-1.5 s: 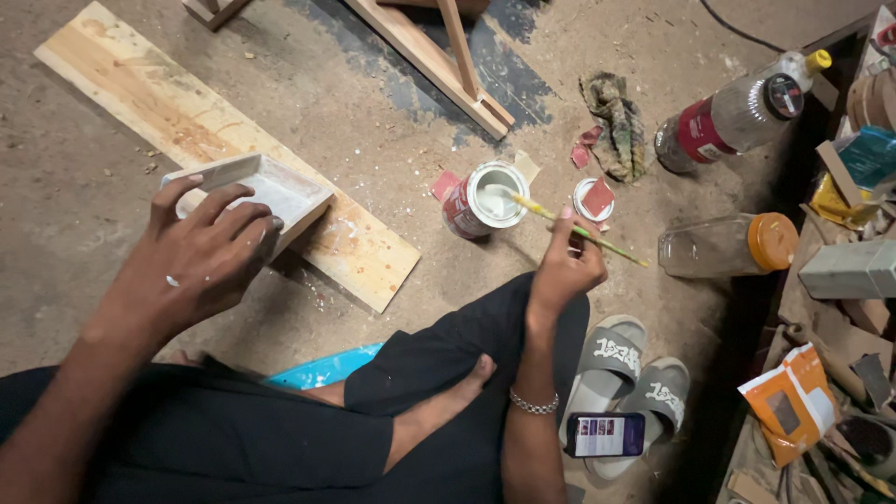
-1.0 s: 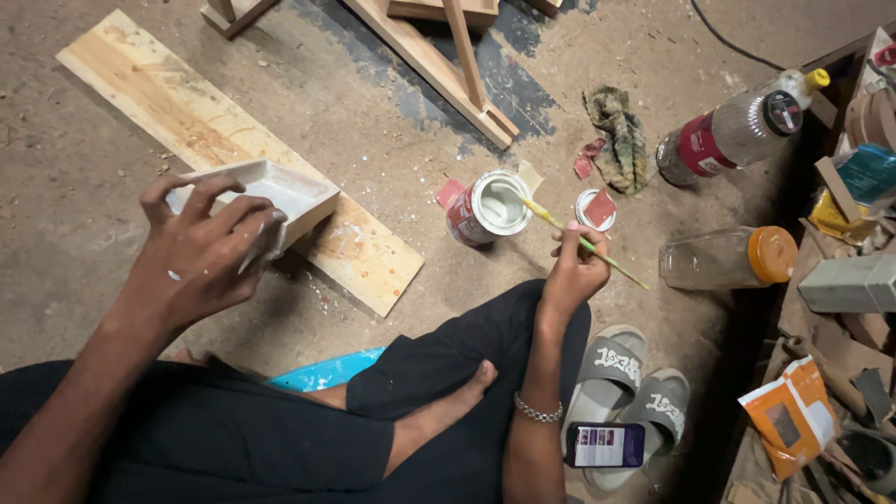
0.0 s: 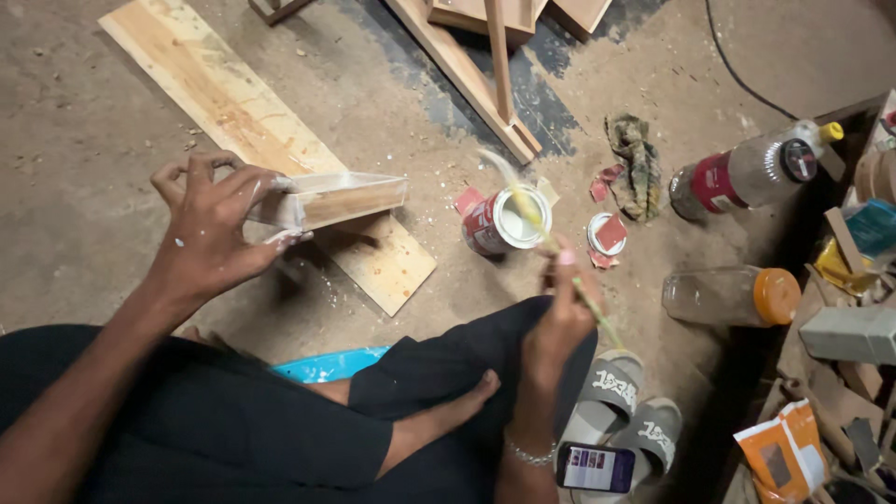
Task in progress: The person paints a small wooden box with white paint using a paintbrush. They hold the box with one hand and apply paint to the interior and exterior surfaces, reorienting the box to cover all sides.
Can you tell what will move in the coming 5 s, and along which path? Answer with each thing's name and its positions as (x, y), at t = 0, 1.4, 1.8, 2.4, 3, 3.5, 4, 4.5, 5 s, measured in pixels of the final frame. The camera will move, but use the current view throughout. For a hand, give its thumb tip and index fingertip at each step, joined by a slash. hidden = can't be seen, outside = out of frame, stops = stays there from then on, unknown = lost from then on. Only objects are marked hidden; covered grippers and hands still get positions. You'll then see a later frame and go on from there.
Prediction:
yellow-green paintbrush: (556, 252) (368, 297) (405, 289) (432, 269) (450, 260) (393, 272) (412, 259) (382, 270) (396, 260)
left hand: (283, 243)/(272, 186) (288, 243)/(261, 193) (286, 244)/(260, 193) (276, 244)/(253, 194) (267, 245)/(250, 195) (258, 241)/(240, 189) (257, 240)/(242, 181) (253, 234)/(243, 181) (250, 235)/(239, 180)
right hand: (565, 259)/(553, 243) (378, 314)/(379, 290) (397, 302)/(402, 277) (422, 277)/(430, 258) (445, 265)/(452, 248) (398, 280)/(393, 267) (422, 270)/(418, 257) (397, 279)/(394, 267) (403, 271)/(404, 259)

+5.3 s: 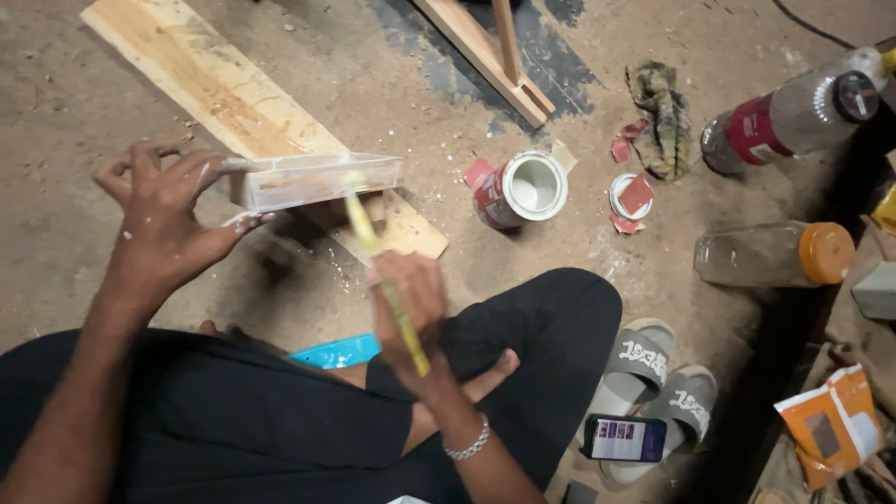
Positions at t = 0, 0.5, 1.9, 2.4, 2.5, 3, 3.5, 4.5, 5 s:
yellow-green paintbrush: (384, 277) (458, 237) (455, 252) (405, 247) (437, 246) (375, 264) (415, 254) (344, 259) (354, 266)
left hand: (256, 225)/(231, 173) (250, 225)/(225, 179) (238, 229)/(210, 175) (238, 229)/(207, 180) (239, 223)/(210, 175) (236, 224)/(209, 177) (231, 228)/(209, 179) (242, 231)/(215, 183) (242, 226)/(213, 181)
right hand: (373, 273)/(376, 260) (447, 233)/(449, 223) (442, 246)/(443, 237) (411, 254)/(407, 245) (433, 247)/(434, 238) (386, 272)/(385, 259) (407, 250)/(410, 237) (357, 278)/(352, 254) (366, 282)/(360, 260)

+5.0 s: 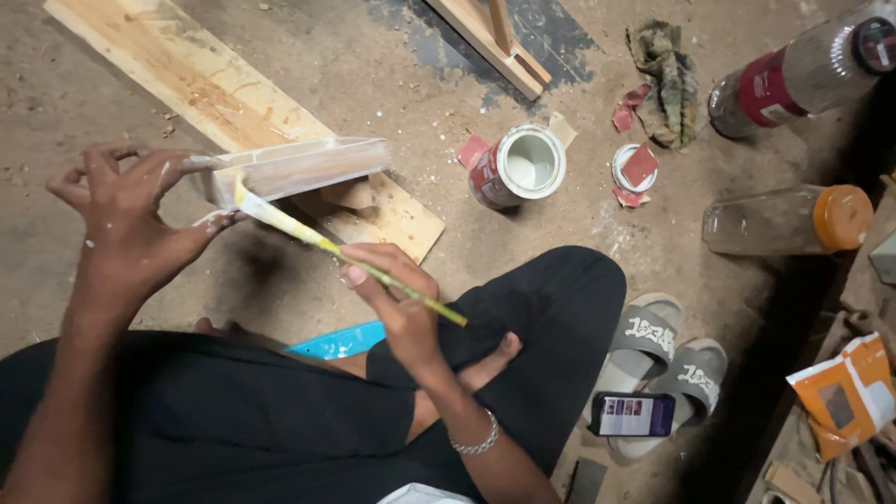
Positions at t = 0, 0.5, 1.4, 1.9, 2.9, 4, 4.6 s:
yellow-green paintbrush: (346, 256) (410, 238) (447, 214) (335, 259) (453, 233) (325, 268) (331, 280)
right hand: (359, 272)/(352, 249) (403, 240)/(404, 219) (441, 213)/(444, 196) (356, 277)/(345, 252) (439, 229)/(442, 209) (339, 287)/(334, 260) (333, 292)/(330, 270)

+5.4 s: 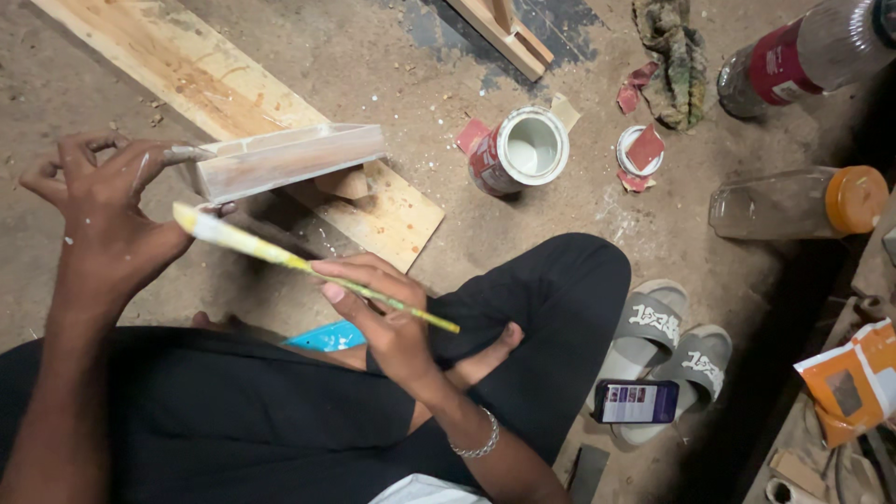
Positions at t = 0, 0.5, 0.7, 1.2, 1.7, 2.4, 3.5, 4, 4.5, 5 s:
yellow-green paintbrush: (316, 270) (428, 236) (320, 275) (439, 228) (426, 219) (417, 212) (363, 263) (465, 220) (366, 233) (344, 268)
right hand: (333, 291)/(325, 266) (417, 230)/(419, 213) (322, 301)/(317, 275) (427, 221)/(427, 203) (420, 222)/(418, 200) (411, 217)/(411, 196) (361, 271)/(360, 248) (449, 212)/(454, 193) (375, 249)/(365, 230) (337, 276)/(335, 252)

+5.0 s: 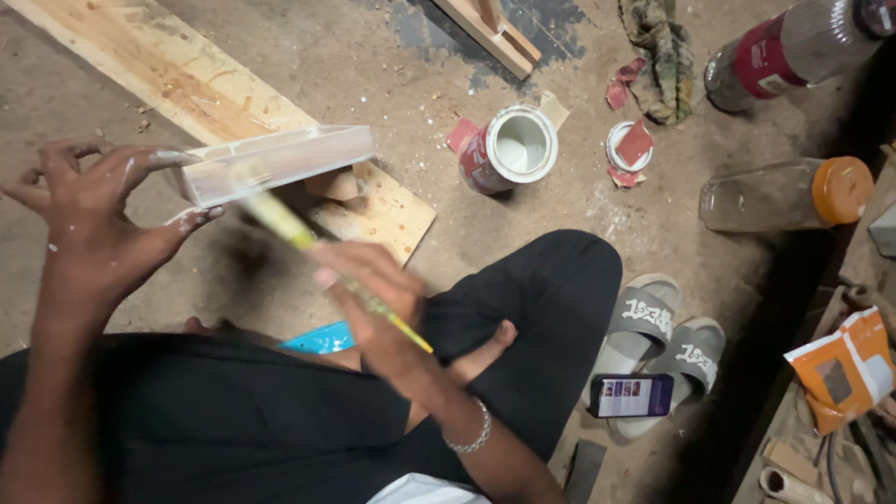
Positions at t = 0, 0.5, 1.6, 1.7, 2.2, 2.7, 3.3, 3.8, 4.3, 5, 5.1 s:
small wooden box: (277, 162) (280, 164) (243, 124) (252, 131) (244, 126) (308, 134) stops
yellow-green paintbrush: (336, 269) (464, 198) (460, 202) (484, 203) (575, 207) (546, 178) (615, 198) (424, 194) (415, 205) (472, 207) (501, 208)
left hand: (195, 221)/(165, 169) (202, 218)/(166, 172) (161, 120)/(188, 74) (175, 142)/(214, 87) (219, 164)/(247, 112) (258, 178)/(240, 125) (273, 186)/(256, 134) (275, 184)/(259, 129) (269, 181)/(252, 128) stops
right hand: (329, 277)/(326, 253) (451, 196)/(456, 178) (450, 202)/(453, 184) (475, 202)/(479, 185) (567, 204)/(574, 190) (531, 168)/(540, 158) (615, 190)/(613, 183) (455, 216)/(452, 197) (437, 228)/(435, 212) (470, 214)/(473, 197) (491, 211)/(500, 194)

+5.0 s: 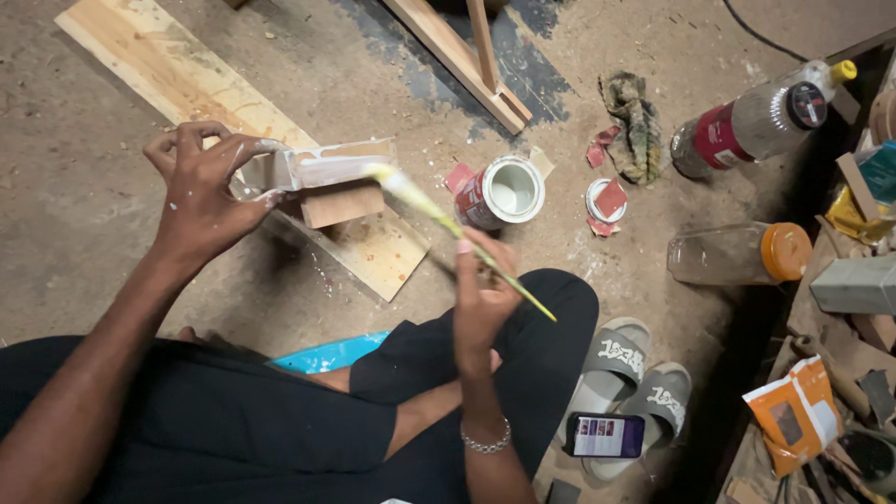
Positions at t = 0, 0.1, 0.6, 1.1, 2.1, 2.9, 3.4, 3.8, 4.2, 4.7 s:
yellow-green paintbrush: (466, 241) (493, 243) (416, 234) (393, 249) (448, 227) (470, 233) (373, 292) (484, 244) (385, 279) (430, 266)
right hand: (464, 246)/(468, 232) (483, 245)/(492, 231) (414, 242)/(416, 222) (377, 257)/(378, 233) (439, 231)/(446, 213) (459, 231)/(467, 214) (361, 297)/(364, 278) (467, 237)/(475, 218) (382, 285)/(383, 263) (413, 256)/(418, 234)

